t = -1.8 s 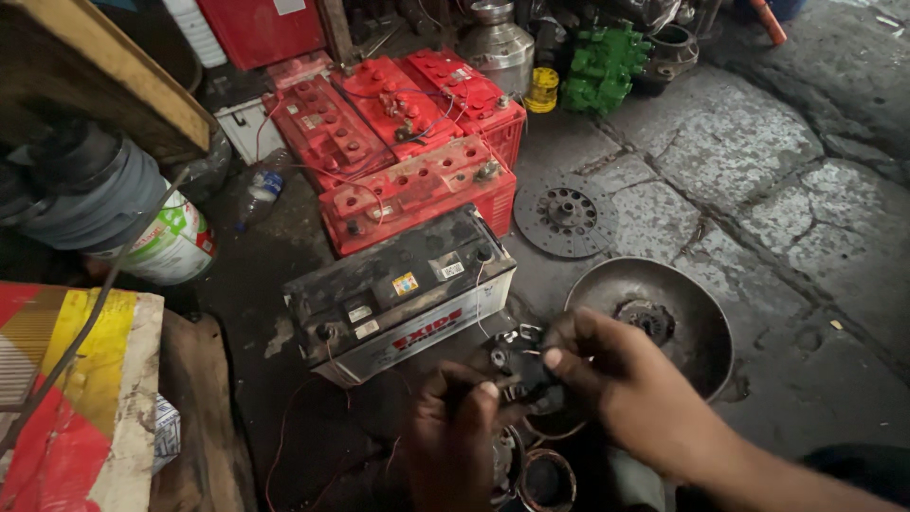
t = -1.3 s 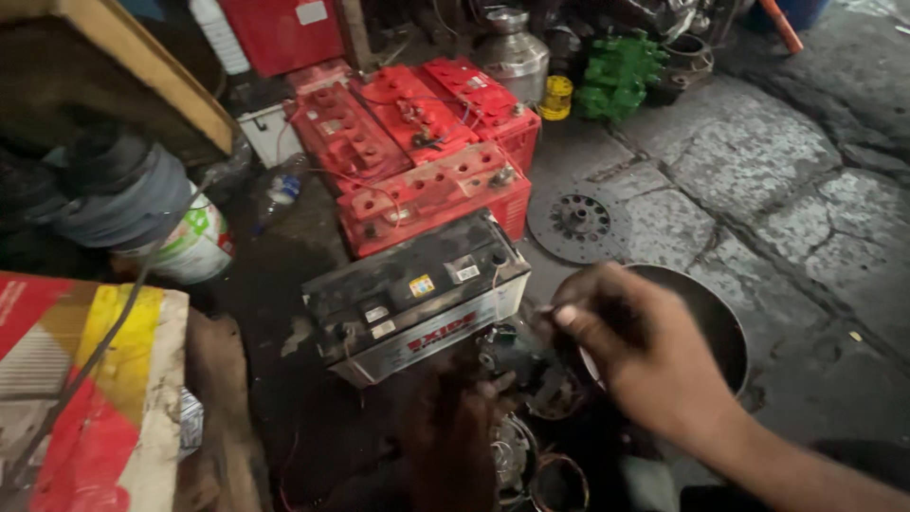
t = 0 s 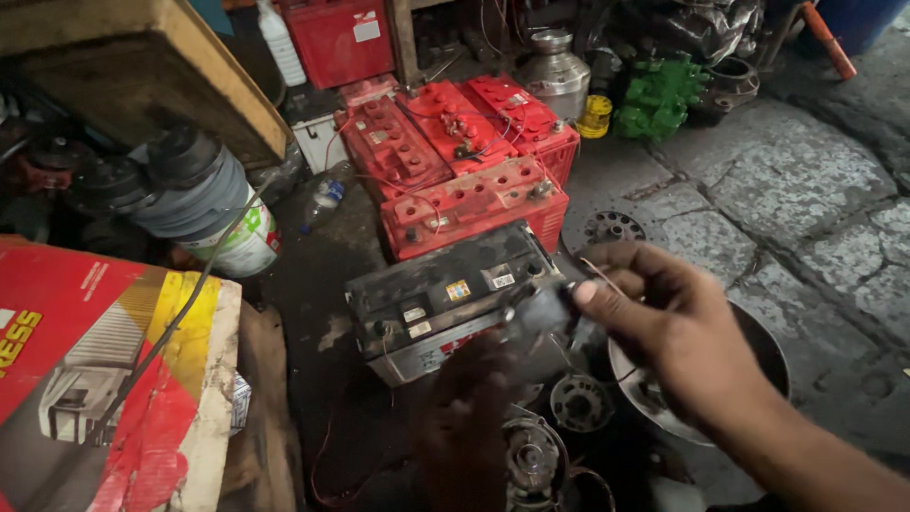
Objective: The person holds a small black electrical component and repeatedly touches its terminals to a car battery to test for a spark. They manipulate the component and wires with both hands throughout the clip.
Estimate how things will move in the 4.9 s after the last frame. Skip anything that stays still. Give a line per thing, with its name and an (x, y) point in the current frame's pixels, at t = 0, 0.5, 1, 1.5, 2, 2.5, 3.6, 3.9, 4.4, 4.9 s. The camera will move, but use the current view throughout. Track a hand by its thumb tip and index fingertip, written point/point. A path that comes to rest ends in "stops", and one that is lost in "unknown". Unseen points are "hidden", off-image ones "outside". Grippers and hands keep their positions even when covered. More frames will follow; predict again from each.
small black voltage regulator: (540, 313) (559, 353) (571, 360) (561, 378) (510, 347) (508, 348) (519, 353) (525, 354) stops
thin test wire with small bulb: (600, 277) (619, 319) (611, 321) (619, 424) (576, 339) (573, 358) (578, 362) (571, 381) (571, 370) (579, 388)
left hand: (496, 375)/(492, 345) (508, 373)/(504, 362) (541, 384)/(532, 369) (535, 386)/(523, 382) (491, 364)/(481, 363) (481, 364)/(476, 369) (493, 370)/(486, 372) (497, 372)/(488, 377) (496, 371)/(487, 373) (503, 371)/(493, 378)
right hand: (588, 293)/(583, 268) (603, 339)/(594, 315) (605, 331)/(606, 320) (582, 337)/(569, 355) (615, 349)/(612, 341) (611, 368)/(605, 353) (610, 370)/(604, 353) (601, 396)/(592, 381) (599, 412)/(590, 401) (608, 397)/(602, 383)

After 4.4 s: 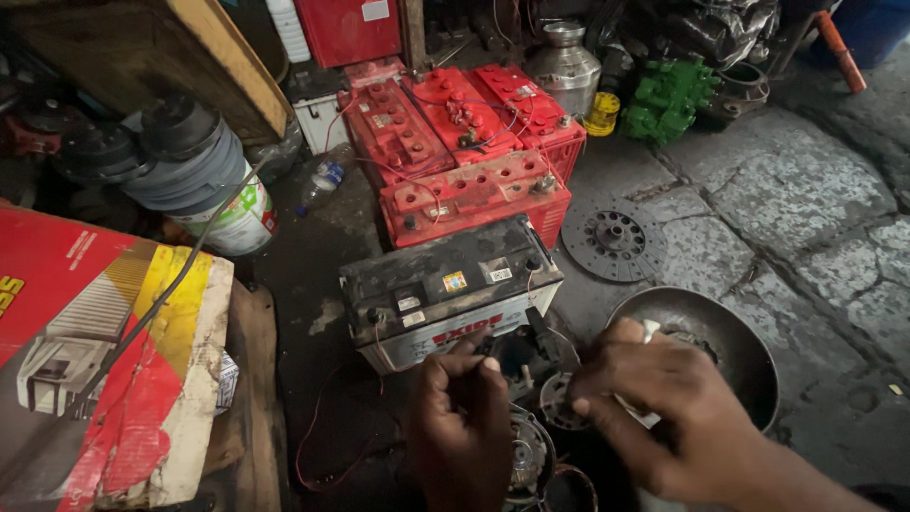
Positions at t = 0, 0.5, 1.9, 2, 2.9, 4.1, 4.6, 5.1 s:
small black voltage regulator: (519, 351) (524, 351) (566, 387) (566, 386) (424, 305) (597, 328) (584, 319) (626, 317)
thin test wire with small bulb: (566, 370) (573, 388) (574, 372) (575, 375) (623, 371) (744, 452) (611, 265) (670, 268)
thin test wire: hidden hidden (440, 432) (441, 426) (438, 433) (471, 403) (532, 437) (423, 433)
left hand: (490, 366)/(480, 367) (497, 366)/(486, 373) (559, 405)/(545, 398) (559, 405)/(547, 399) (385, 333)/(380, 324) (520, 378)/(500, 364) (527, 343)/(528, 308) (563, 353)/(549, 299)
right hand: (592, 413)/(584, 401) (601, 398)/(596, 384) (624, 397)/(617, 376) (618, 401)/(608, 374) (677, 295)/(654, 283) (663, 318)/(651, 330) (619, 323)/(628, 278) (684, 311)/(682, 288)

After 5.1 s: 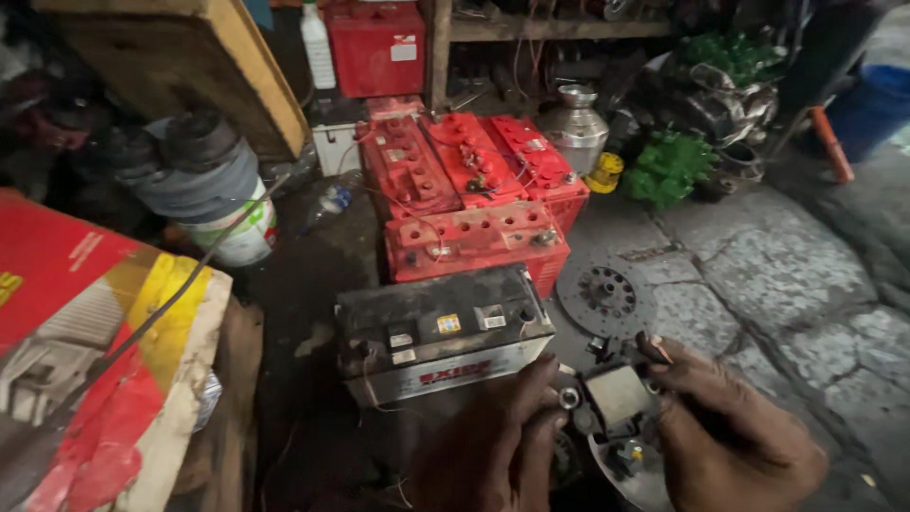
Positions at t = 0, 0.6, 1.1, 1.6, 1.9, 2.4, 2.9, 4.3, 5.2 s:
small black voltage regulator: (614, 394) (568, 390) (538, 383) (543, 375) (544, 365) (571, 370) (571, 351) (573, 359) (555, 286)
thin test wire with small bulb: (660, 350) (577, 488) (572, 475) (566, 461) (563, 453) (532, 403) (573, 469) (599, 470) (556, 374)
thin test wire: (405, 491) (413, 468) hidden hidden hidden (402, 452) (504, 445) (496, 464) (431, 488)
left hand: (552, 423)/(544, 370) (544, 436)/(531, 381) (513, 404)/(490, 371) (515, 399)/(503, 373) (520, 410)/(506, 370) (552, 408)/(524, 370) (522, 468)/(532, 387) (499, 414)/(509, 379) (478, 314)/(489, 294)
right hand: (670, 393)/(670, 371) (601, 403)/(591, 429) (562, 395)/(555, 395) (573, 394)/(573, 402) (576, 369)/(563, 384) (578, 388)/(563, 388) (581, 372)/(574, 390) (585, 384)/(577, 389) (559, 318)/(559, 327)

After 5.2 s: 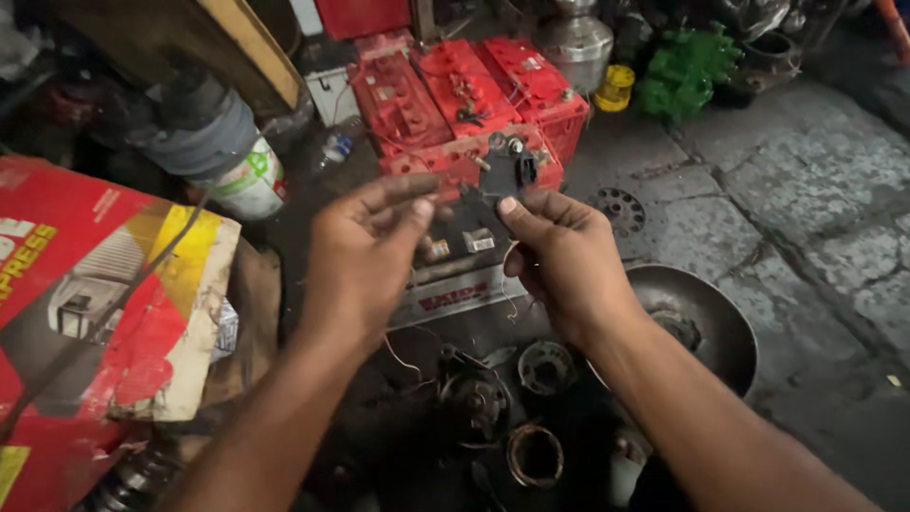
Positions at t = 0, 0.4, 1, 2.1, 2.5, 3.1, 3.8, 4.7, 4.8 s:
small black voltage regulator: (502, 174) (494, 182) (503, 190) (486, 196) (471, 210) (475, 211) (485, 224) (502, 253) (503, 252)
thin test wire with small bulb: (509, 256) (502, 262) (494, 254) (510, 294) (519, 188) (554, 226) (540, 233) (557, 216) (560, 218)
thin test wire: (398, 356) (392, 364) (410, 377) (423, 229) (409, 224) (414, 229) (433, 242) (450, 256) (452, 255)
left hand: (427, 204)/(438, 186) (435, 205)/(438, 199) (446, 210)/(449, 206) (473, 225)/(453, 207) (447, 219)/(431, 213) (453, 225)/(434, 214) (474, 244)/(455, 227) (487, 263)/(470, 248) (487, 262)/(468, 248)
right hand: (507, 203)/(510, 213) (501, 210)/(499, 219) (506, 209)/(502, 220) (500, 223)/(496, 235) (530, 204)/(528, 199) (533, 213)/(535, 212) (517, 222)/(521, 217) (542, 209)/(540, 206) (539, 214)/(539, 213)

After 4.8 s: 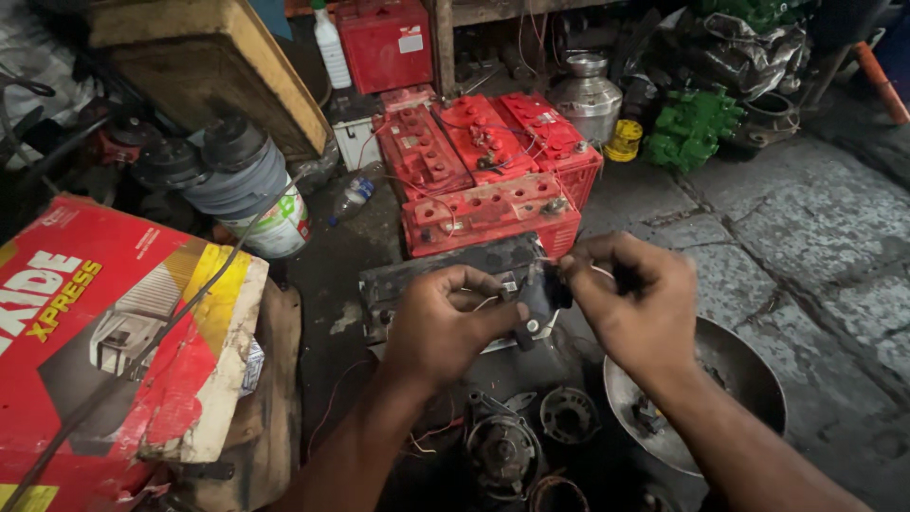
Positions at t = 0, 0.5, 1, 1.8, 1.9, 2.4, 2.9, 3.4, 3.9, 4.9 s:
small black voltage regulator: (536, 300) (534, 301) (535, 300) (536, 300) (525, 285) (516, 280) (515, 275) (515, 281) (517, 278) (554, 266)
thin test wire with small bulb: (594, 269) (605, 265) (606, 262) (602, 264) (609, 262) (571, 290) (570, 286) (563, 299) (565, 294) (599, 273)
left hand: (521, 310)/(500, 295) (519, 311)/(500, 294) (518, 309)/(501, 294) (523, 312)/(504, 291) (519, 310)/(499, 289) (521, 306)/(498, 280) (519, 303)/(497, 275) (515, 303)/(494, 275) (518, 302)/(497, 275) (530, 301)/(532, 281)
right hand: (573, 265)/(573, 264) (586, 270)/(580, 263) (589, 263)/(584, 258) (576, 259)/(577, 261) (582, 254)/(585, 255) (550, 290)/(558, 279) (556, 286)/(559, 280) (544, 307)/(547, 298) (558, 296)/(554, 289) (566, 262)/(560, 276)

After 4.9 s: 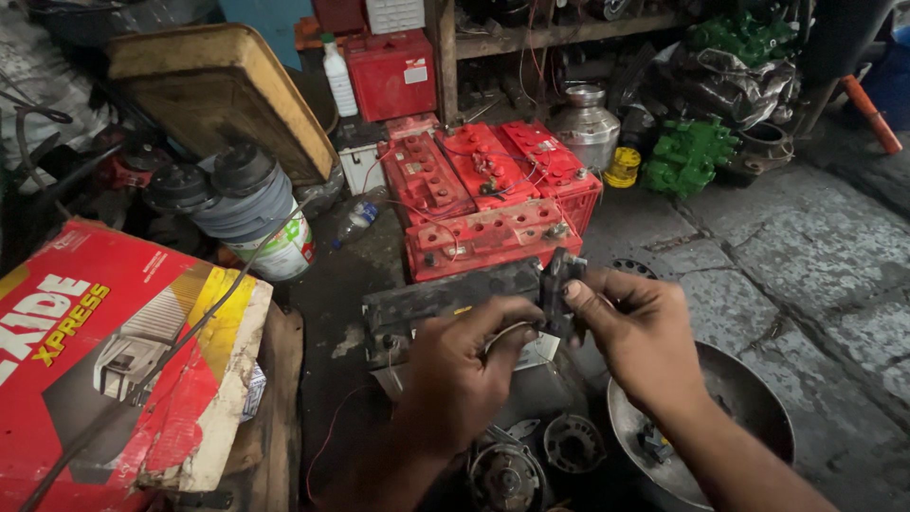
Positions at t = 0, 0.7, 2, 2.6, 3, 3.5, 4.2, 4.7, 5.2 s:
small black voltage regulator: (559, 294) (561, 298) (559, 283) (558, 292) (554, 290) (556, 291) (558, 290) (557, 299) (543, 311)
thin test wire with small bulb: (604, 302) hidden (613, 302) (599, 307) (538, 320) (539, 317) (539, 316) (540, 327) (639, 465)
thin test wire: (506, 331) (505, 323) (476, 321) (470, 341) (474, 318) (475, 318) (460, 440) (453, 442) (441, 461)
left hand: (537, 331)/(538, 310) (525, 321)/(529, 312) (509, 313)/(509, 301) (511, 309)/(509, 292) (509, 311)/(505, 303) (514, 309)/(510, 302) (516, 311)/(512, 308) (511, 318)/(506, 316) (503, 330)/(517, 288)
right hand: (571, 290)/(566, 304) (573, 277)/(558, 307) (556, 288)/(560, 265) (558, 301)/(567, 263) (554, 305)/(566, 266) (554, 304)/(564, 269) (555, 303)/(565, 268) (559, 311)/(575, 260) (545, 327)/(555, 279)

